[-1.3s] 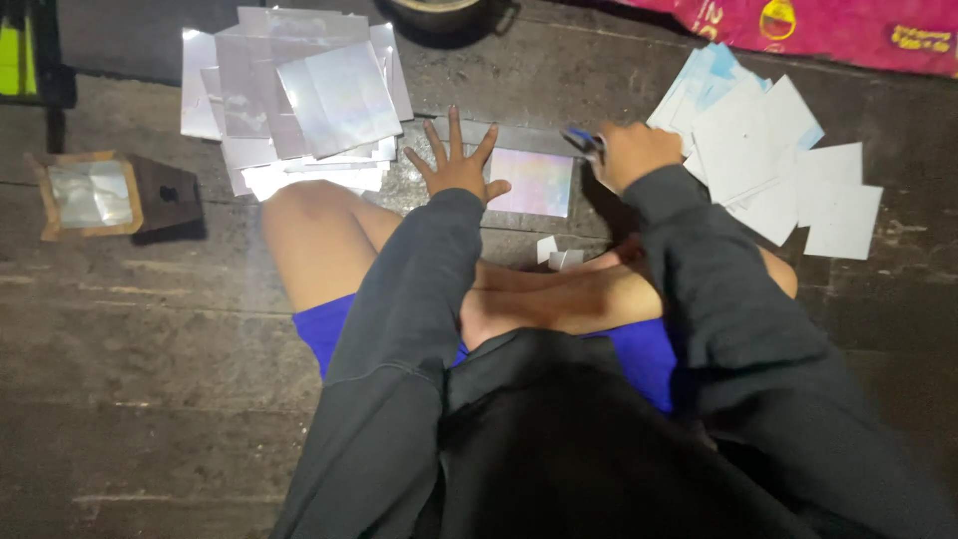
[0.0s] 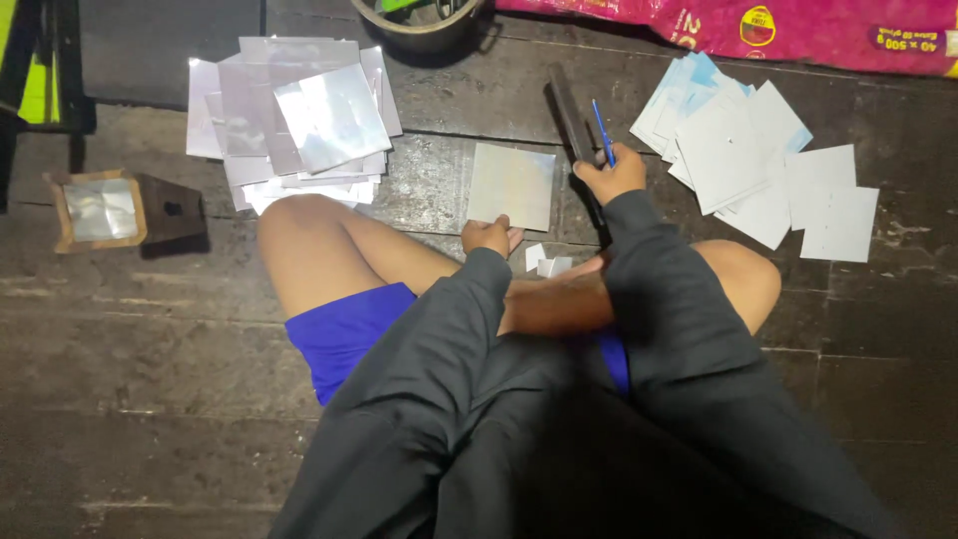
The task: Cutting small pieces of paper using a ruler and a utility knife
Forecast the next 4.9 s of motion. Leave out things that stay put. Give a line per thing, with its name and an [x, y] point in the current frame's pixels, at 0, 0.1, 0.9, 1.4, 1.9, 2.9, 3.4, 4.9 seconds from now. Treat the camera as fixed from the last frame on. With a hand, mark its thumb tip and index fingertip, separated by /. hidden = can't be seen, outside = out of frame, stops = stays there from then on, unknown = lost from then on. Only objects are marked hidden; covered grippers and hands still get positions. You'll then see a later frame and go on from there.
metal ruler: [579, 135] [571, 139] [494, 146] [497, 155] [489, 153] [493, 152] [553, 152] [573, 117]
blue pen-style knife: [605, 136] [600, 143] [513, 139] [571, 150] [521, 184] [530, 135] [574, 159] [590, 145]
left hand: [500, 215]/[493, 220] [502, 215]/[495, 221] [509, 215]/[498, 207] [490, 195]/[478, 152] [488, 192]/[481, 148] [490, 195]/[468, 151] [510, 215]/[472, 170] [497, 211]/[485, 222]
right hand: [581, 167]/[597, 162] [580, 175]/[596, 168] [512, 164]/[526, 142] [560, 176]/[583, 157] [533, 192]/[527, 184] [536, 172]/[542, 134] [569, 189]/[585, 174] [572, 163]/[582, 161]

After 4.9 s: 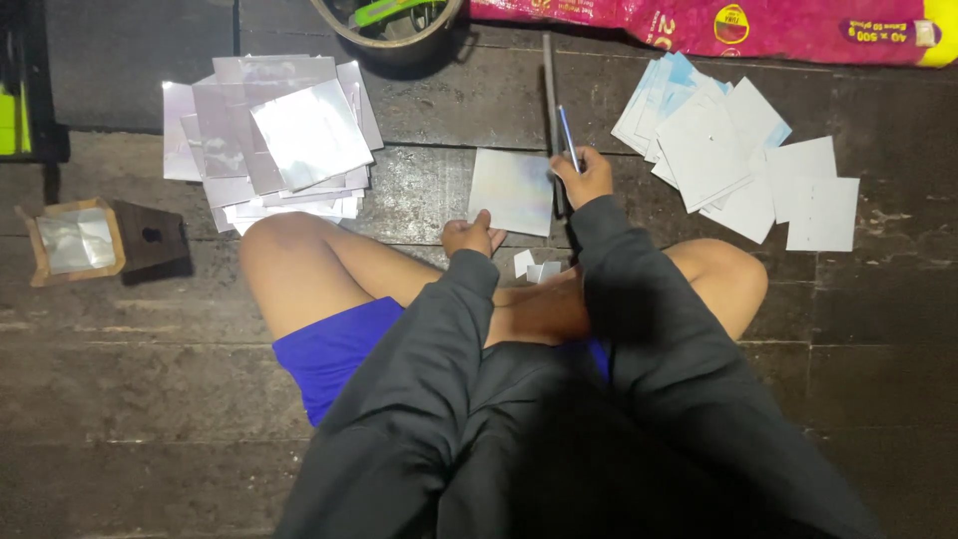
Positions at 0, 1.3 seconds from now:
metal ruler: [552, 114] [500, 157]
left hand: [482, 211]/[471, 223] [504, 203]/[484, 157]
right hand: [553, 159]/[563, 157] [576, 168]/[582, 149]

